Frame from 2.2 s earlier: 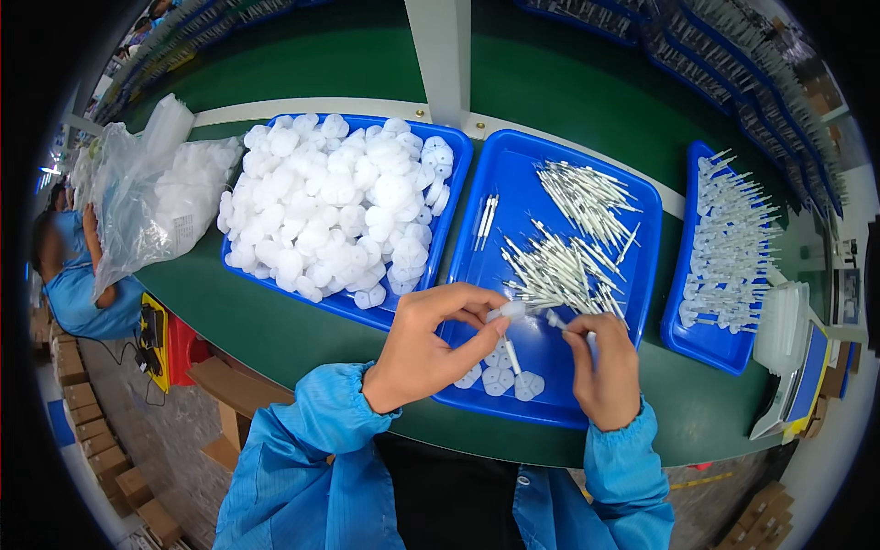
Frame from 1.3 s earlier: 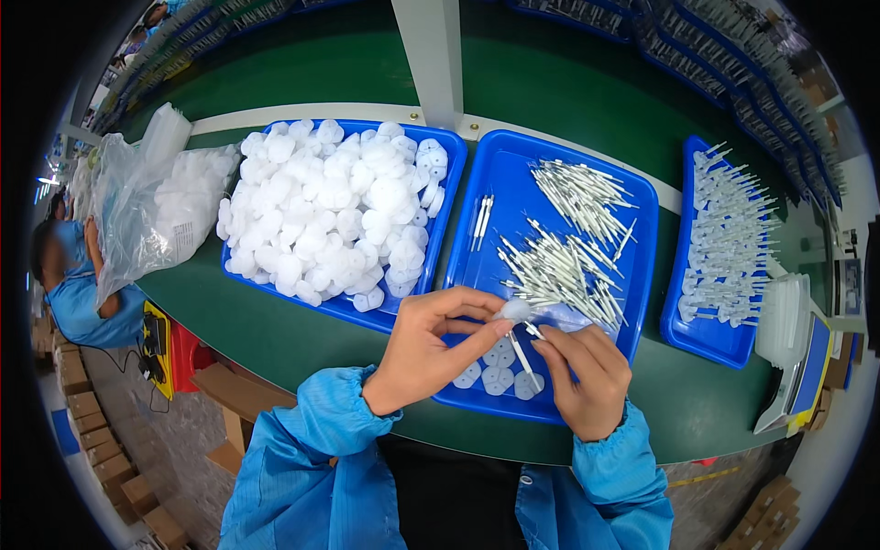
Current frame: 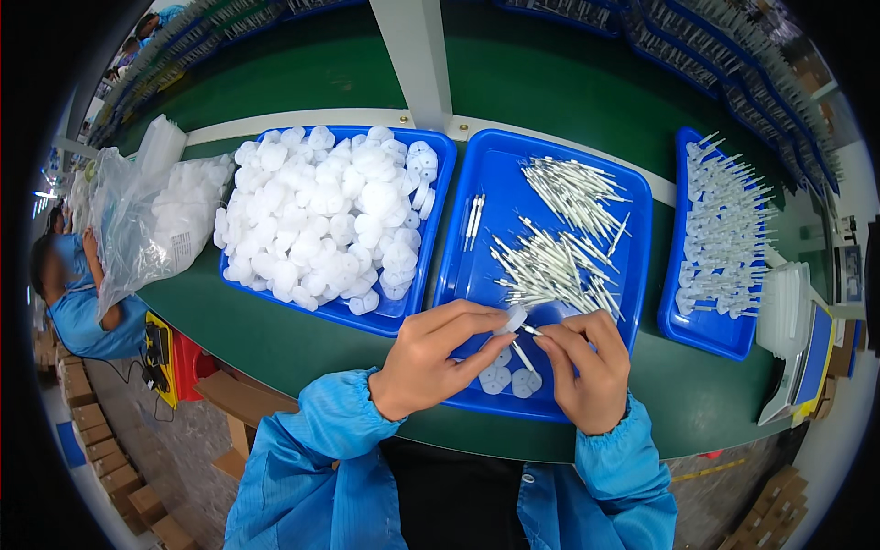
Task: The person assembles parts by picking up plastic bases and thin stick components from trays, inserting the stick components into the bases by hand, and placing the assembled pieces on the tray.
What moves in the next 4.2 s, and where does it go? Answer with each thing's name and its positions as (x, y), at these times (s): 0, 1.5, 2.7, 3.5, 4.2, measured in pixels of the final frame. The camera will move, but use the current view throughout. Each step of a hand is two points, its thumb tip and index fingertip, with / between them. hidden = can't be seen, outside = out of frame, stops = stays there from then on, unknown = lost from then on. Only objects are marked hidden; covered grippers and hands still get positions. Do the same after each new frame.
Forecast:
white plastic base with stick: (514, 319) (527, 332) (505, 326) (505, 311) (506, 309)
thin white stick component: (535, 331) (542, 350) (518, 348) (526, 349) (534, 349)
left hand: (502, 340)/(501, 320) (507, 352)/(510, 333) (505, 346)/(512, 305) (493, 325)/(495, 299) (495, 330)/(497, 308)
right hand: (540, 345)/(547, 329) (537, 357)/(544, 342) (524, 357)/(530, 340) (545, 345)/(551, 320) (544, 343)/(546, 323)

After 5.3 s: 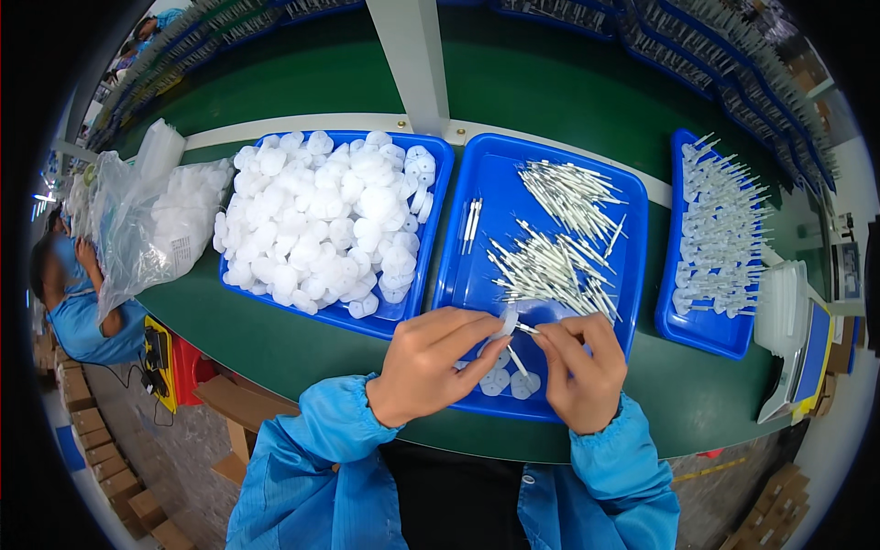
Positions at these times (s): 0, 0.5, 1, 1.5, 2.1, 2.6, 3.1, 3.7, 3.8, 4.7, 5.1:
white plastic base with stick: (509, 320) (513, 327) (524, 330) (527, 331) (750, 339) hidden hidden hidden hidden hidden hidden
thin white stick component: (529, 330) (531, 335) (540, 350) hidden hidden hidden hidden hidden hidden hidden hidden
white plastic base: (499, 357) (499, 357) (499, 357) (499, 357) (499, 357) (499, 357) (498, 359) (504, 325) (503, 323) (502, 317) (501, 315)
thin white stick component: hidden hidden hidden hidden hidden hidden (524, 311) (529, 338) (525, 334) stops
left hand: (500, 345)/(499, 326) (501, 347)/(500, 329) (502, 352)/(506, 329) (499, 356)/(516, 331) (492, 377)/(506, 348) (499, 374)/(512, 350) (497, 374)/(507, 357) (496, 344)/(505, 309) (495, 341)/(501, 308) (493, 335)/(492, 313) (493, 333)/(486, 315)
right hand: (539, 346)/(540, 328) (545, 346)/(546, 330) (534, 360)/(541, 340) (528, 357)/(536, 340) (757, 343)/(759, 338) (747, 341)/(749, 331) (535, 317)/(535, 304) (538, 352)/(538, 330) (535, 349)/(534, 328) stops

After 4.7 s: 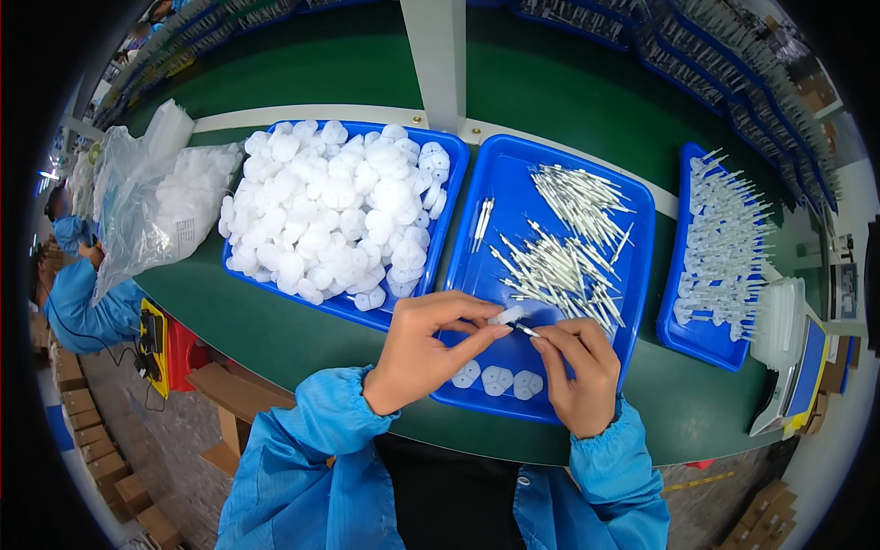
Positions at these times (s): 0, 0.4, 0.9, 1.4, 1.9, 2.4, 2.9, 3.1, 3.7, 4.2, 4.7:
white plastic base: (509, 316) (508, 314) (509, 313) (509, 316) (513, 329) (517, 329) (519, 332) (518, 331) (516, 326) (516, 327) (524, 329)
left hand: (498, 333)/(499, 312) (498, 332)/(493, 313) (497, 333)/(492, 317) (499, 334)/(494, 315) (501, 345)/(503, 325) (507, 350)/(505, 332) (510, 352)/(505, 334) (506, 349)/(508, 331) (506, 345)/(507, 327) (505, 345)/(504, 330) (510, 351)/(512, 331)

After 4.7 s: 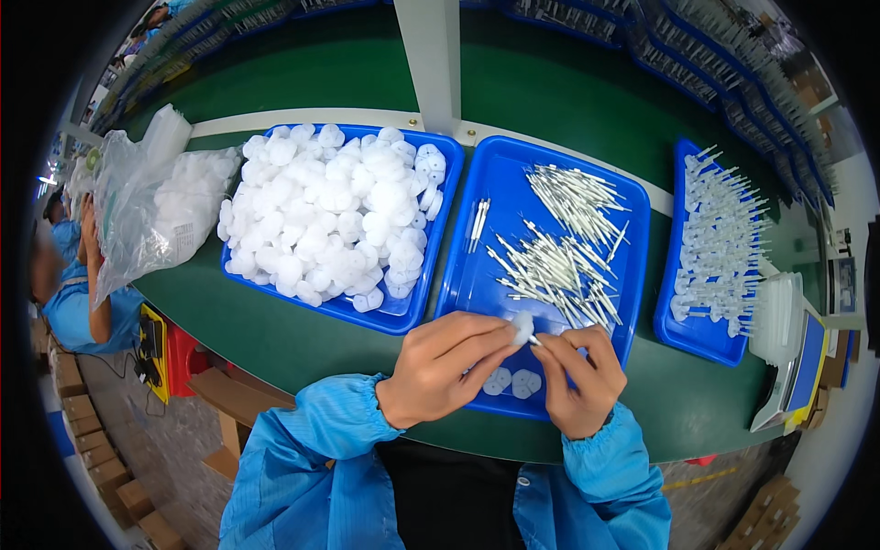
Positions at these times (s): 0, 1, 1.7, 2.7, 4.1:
white plastic base: (521, 329) (505, 325) (493, 309) (506, 312) (511, 322)
thin white stick component: (535, 341) (511, 352) (496, 349) (516, 356) (519, 358)
left hand: (509, 350)/(510, 331) (508, 354)/(502, 322) (488, 320)/(491, 295) (497, 330)/(498, 304) (500, 342)/(500, 327)
right hand: (534, 352)/(542, 336) (514, 363)/(521, 344) (541, 330)/(542, 311) (532, 350)/(534, 324) (539, 344)/(538, 332)

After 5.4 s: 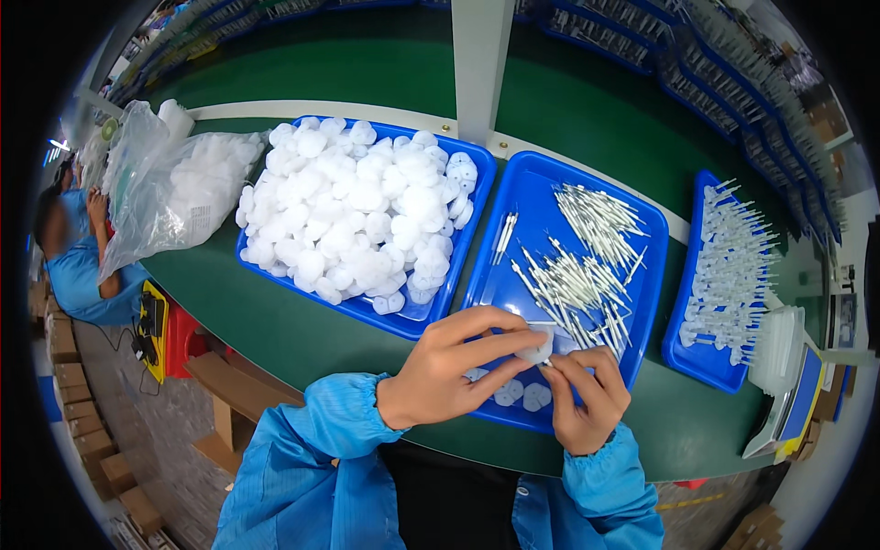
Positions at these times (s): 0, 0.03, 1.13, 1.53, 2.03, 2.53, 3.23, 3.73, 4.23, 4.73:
white plastic base: (538, 345) (537, 345) (510, 316) (523, 322) (523, 324) (524, 324) (527, 336) (528, 339) (542, 339) (544, 347)
thin white stick component: hidden hidden (512, 357) (524, 366) (528, 367) (532, 361) (533, 371) (535, 382) hidden hidden
thin white stick component: (547, 363) (547, 363) (524, 356) (539, 362) (543, 363) (544, 351) hidden hidden hidden hidden
thin white stick component: hidden hidden (533, 328) (550, 341) (544, 344) (546, 341) (545, 345) (546, 346) (553, 360) (552, 359)
left hand: (521, 365)/(541, 339) (521, 366)/(540, 341) (506, 329)/(505, 307) (512, 335)/(514, 314) (511, 342)/(514, 321) (513, 345)/(515, 324) (516, 356)/(516, 339) (518, 360)/(517, 341) (519, 360)/(532, 337) (523, 371)/(541, 346)
right hand: (542, 371)/(552, 356) (542, 371)/(551, 356) (548, 341)/(551, 329) (557, 358)/(563, 337) (553, 359)/(560, 342) (551, 358)/(557, 342) (552, 356)/(559, 345) (551, 359)/(560, 345) (543, 371)/(555, 352) (540, 371)/(551, 356)

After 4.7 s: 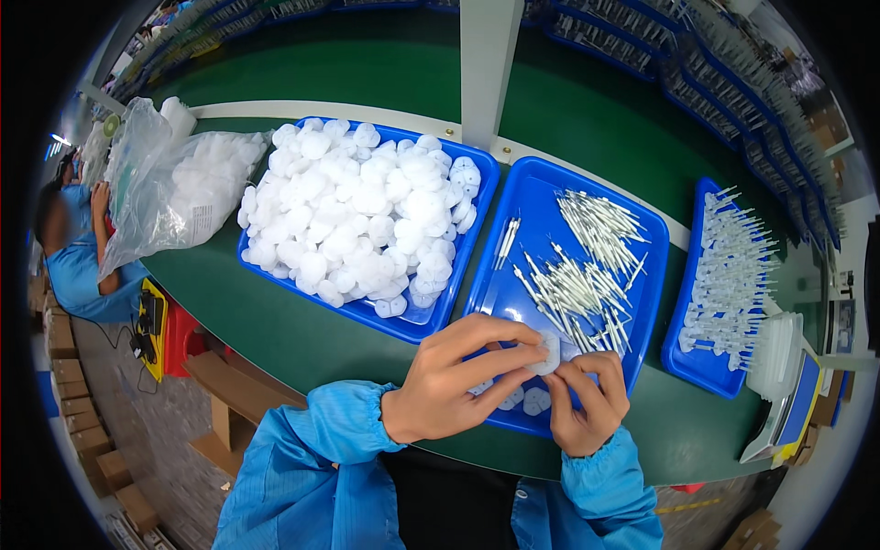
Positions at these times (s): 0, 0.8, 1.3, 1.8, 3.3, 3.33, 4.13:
white plastic base: (481, 386) (481, 386) hidden hidden (495, 384) (496, 382) (530, 336)
thin white stick component: hidden hidden hidden hidden (575, 348) (575, 348) (550, 351)
left hand: (525, 376)/(543, 352) (527, 371)/(539, 347) (524, 366)/(530, 344) (525, 378)/(538, 359) (491, 394)/(498, 376) (491, 394)/(499, 377) (522, 348)/(526, 322)
right hand: (541, 376)/(553, 361) (546, 374)/(558, 359) (549, 370)/(559, 354) (551, 380)/(562, 365) (579, 363)/(587, 360) (580, 364)/(588, 361) (557, 367)/(564, 349)

